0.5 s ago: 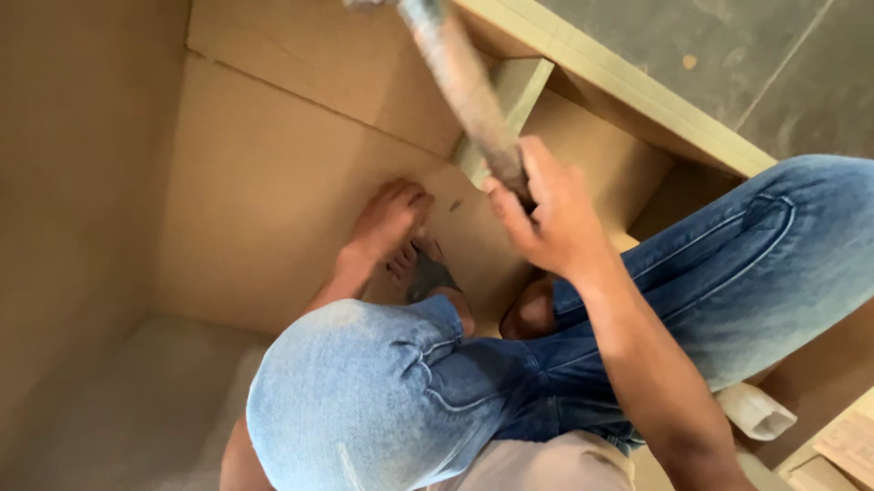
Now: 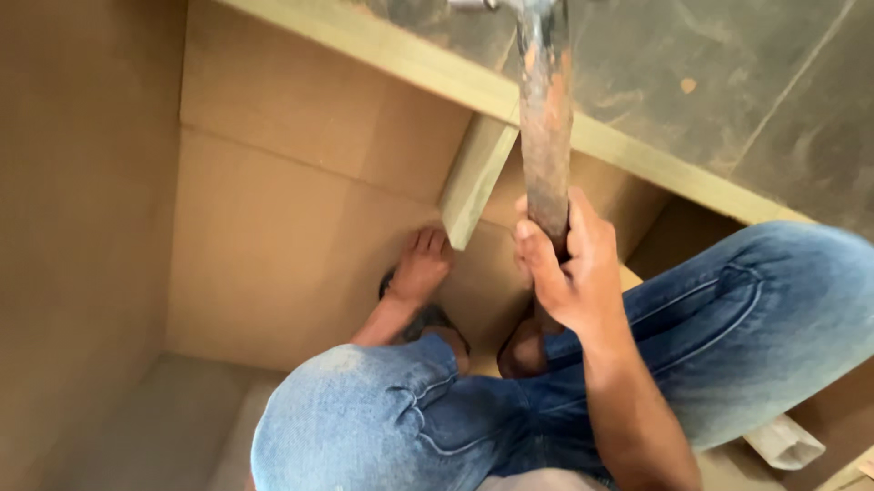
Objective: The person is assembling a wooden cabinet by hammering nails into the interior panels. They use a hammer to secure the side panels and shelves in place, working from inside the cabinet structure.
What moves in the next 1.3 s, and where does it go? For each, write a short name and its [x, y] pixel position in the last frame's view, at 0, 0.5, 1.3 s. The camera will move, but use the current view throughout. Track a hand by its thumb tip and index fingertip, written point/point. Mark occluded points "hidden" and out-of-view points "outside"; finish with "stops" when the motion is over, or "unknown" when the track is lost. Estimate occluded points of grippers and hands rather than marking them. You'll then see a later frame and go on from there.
ball-peen hammer with wooden handle: [545, 123] [647, 120] [380, 248]
left hand: [445, 257]/[444, 243] [355, 284]/[357, 264] [328, 153]/[328, 139]
right hand: [519, 223]/[523, 209] [616, 219]/[611, 217] [357, 294]/[364, 295]

